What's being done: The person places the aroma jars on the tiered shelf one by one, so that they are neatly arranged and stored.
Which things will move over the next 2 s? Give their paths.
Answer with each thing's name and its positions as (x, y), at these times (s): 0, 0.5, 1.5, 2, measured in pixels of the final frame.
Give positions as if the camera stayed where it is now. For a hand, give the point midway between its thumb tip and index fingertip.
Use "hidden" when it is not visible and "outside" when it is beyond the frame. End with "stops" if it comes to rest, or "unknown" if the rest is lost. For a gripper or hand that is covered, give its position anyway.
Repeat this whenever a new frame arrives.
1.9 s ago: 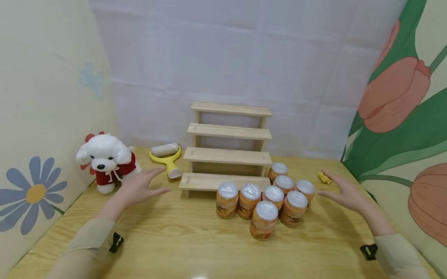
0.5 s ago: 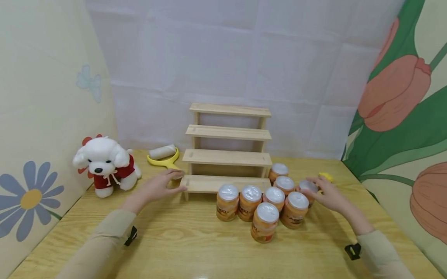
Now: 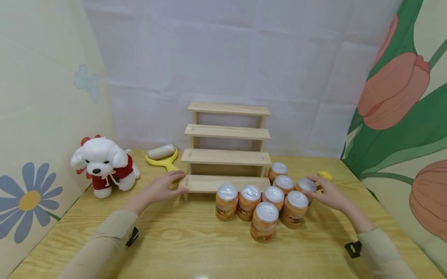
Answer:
orange aroma jar with silver lid: (305, 191) (304, 190) (305, 152) (289, 132)
right hand: (289, 184) (288, 184) (291, 142) (275, 122)

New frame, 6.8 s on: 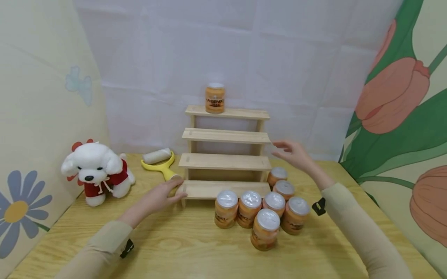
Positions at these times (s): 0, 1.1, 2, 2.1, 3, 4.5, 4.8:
orange aroma jar with silver lid: (277, 177) (277, 176) (279, 175) (279, 175) (288, 174) (270, 130) (264, 120)
right hand: (257, 148) (264, 170) (263, 170) (263, 170) (273, 170) (257, 121) (251, 112)

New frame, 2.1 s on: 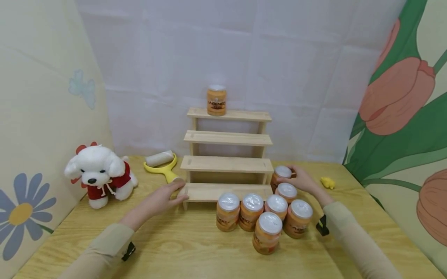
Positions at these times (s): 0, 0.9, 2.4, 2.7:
orange aroma jar with silver lid: (281, 177) (291, 176) (271, 132) (266, 122)
right hand: (265, 172) (275, 172) (259, 123) (252, 114)

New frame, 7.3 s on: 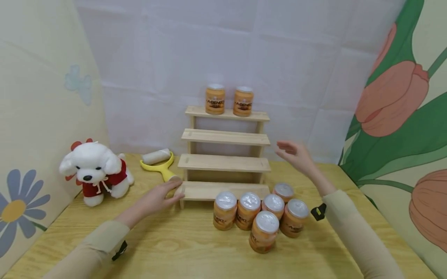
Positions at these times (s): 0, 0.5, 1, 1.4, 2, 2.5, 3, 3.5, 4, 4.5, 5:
orange aroma jar with silver lid: (283, 194) (283, 194) (282, 192) (284, 191) (286, 188) (287, 189) (290, 184) (286, 171) (273, 154) (255, 143) (239, 134)
right hand: (261, 147) (266, 169) (266, 185) (268, 182) (272, 180) (271, 183) (277, 176) (272, 162) (259, 145) (240, 134) (225, 126)

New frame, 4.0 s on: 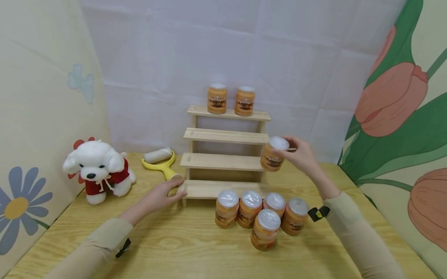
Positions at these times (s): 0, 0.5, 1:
orange aroma jar with silver lid: (275, 153) (257, 142) (241, 134)
right hand: (260, 144) (242, 133) (227, 125)

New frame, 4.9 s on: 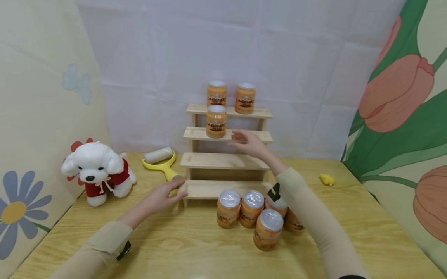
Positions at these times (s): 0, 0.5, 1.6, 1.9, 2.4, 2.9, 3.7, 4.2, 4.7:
orange aroma jar with silver lid: (293, 221) (293, 221) (293, 221) (293, 221) (299, 215) (298, 208) (298, 207) (302, 196) (300, 176)
right hand: (216, 137) (232, 149) (265, 192) (274, 197) (282, 201) (281, 195) (281, 198) (287, 185) (286, 165)

